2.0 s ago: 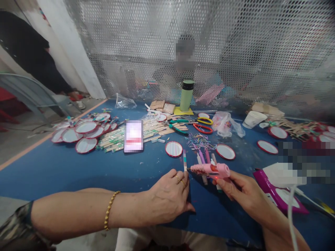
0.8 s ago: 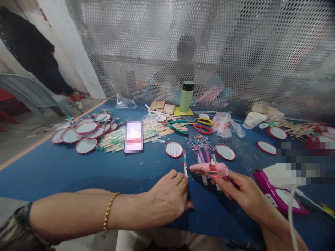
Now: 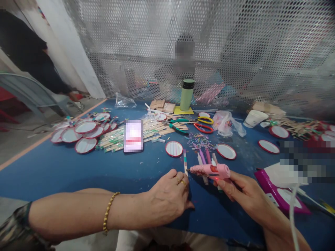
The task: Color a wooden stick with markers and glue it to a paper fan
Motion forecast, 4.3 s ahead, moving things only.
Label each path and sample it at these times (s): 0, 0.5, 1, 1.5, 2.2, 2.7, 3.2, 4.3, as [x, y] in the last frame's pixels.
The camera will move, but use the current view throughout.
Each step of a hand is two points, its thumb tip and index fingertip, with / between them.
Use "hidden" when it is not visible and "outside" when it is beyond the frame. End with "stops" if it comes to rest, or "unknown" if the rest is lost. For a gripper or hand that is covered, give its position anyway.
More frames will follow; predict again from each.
pink hot glue gun: [212, 171] [212, 171] [211, 169] [213, 171] [213, 173] [216, 174] [255, 154] hidden
left hand: [194, 206]/[181, 189] [195, 206]/[181, 190] [194, 204]/[187, 179] [194, 205]/[186, 180] [194, 204]/[187, 179] [194, 205]/[187, 179] [192, 203]/[186, 180] [174, 154]/[179, 136]
right hand: [215, 179]/[216, 189] [214, 180]/[212, 187] [214, 177]/[222, 191] [215, 180]/[216, 189] [216, 182]/[209, 184] [220, 184]/[215, 187] [252, 162]/[245, 167] [210, 156]/[207, 148]

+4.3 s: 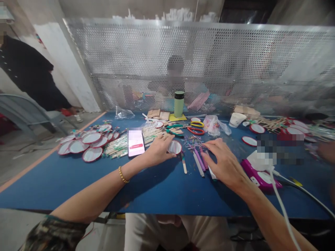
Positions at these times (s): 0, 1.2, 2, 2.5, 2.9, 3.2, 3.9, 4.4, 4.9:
round red-rimmed paper fan: [174, 147] [186, 177] [186, 173] stops
left hand: [174, 155]/[176, 139] [183, 187]/[187, 163] [182, 184]/[185, 163] [183, 185]/[186, 163] [185, 183]/[186, 162] [186, 183]/[186, 161] stops
right hand: [203, 151]/[200, 146] [192, 167]/[191, 175] [193, 162]/[194, 172] [192, 159]/[193, 170] [193, 158]/[194, 170] [193, 157]/[194, 169] [193, 159]/[194, 170] stops

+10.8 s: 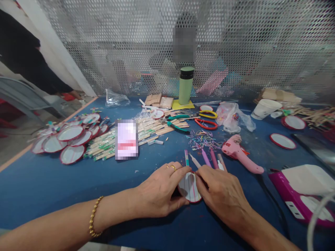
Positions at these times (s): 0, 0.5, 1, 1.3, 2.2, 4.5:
left hand: [188, 200]/[193, 172] [188, 202]/[193, 171] [189, 205]/[193, 171] [181, 180]/[184, 162] [165, 137]/[164, 139] [148, 115]/[148, 116]
right hand: [200, 171]/[201, 183] [204, 167]/[201, 172] [201, 165]/[207, 172] [207, 162]/[212, 171] [202, 168]/[205, 177] [203, 182]/[206, 189]

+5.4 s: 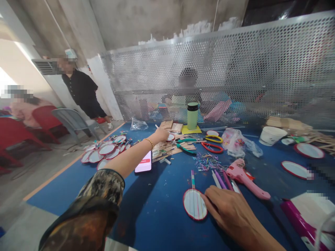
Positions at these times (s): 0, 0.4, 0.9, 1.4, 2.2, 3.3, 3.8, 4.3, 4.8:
green-handled pliers: [186, 144] [186, 144] [186, 144] [186, 144] hidden [202, 155] [207, 152] [199, 158] [198, 159]
thin plain wooden stick: hidden hidden [196, 132] [191, 140] [190, 150] [193, 159] [181, 142] [182, 143] [184, 147]
right hand: [203, 194]/[209, 206] [202, 194]/[209, 205] [207, 186]/[211, 198] [196, 152]/[194, 154] unknown

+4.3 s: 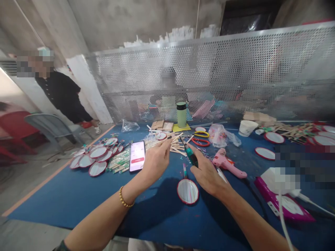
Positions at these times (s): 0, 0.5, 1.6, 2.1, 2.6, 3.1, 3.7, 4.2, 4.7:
green-handled pliers: [189, 151] [188, 152] [188, 152] [187, 153] [187, 154] [184, 158] [179, 161] stops
thin plain wooden stick: [173, 139] [175, 143] [175, 144] [175, 143] [175, 145] [173, 147] hidden hidden hidden
left hand: [168, 146]/[172, 140] [171, 149]/[175, 145] [170, 149]/[174, 144] [169, 150]/[174, 143] [170, 151]/[173, 145] [166, 150]/[169, 150] [165, 155]/[168, 154] [167, 157]/[169, 156] [169, 159]/[170, 159]
right hand: [192, 166]/[184, 144] [191, 167]/[183, 143] [191, 166]/[183, 144] [190, 166]/[183, 145] [190, 168]/[183, 150] [178, 162]/[181, 163] [175, 161]/[177, 168] [175, 161]/[178, 168] unknown

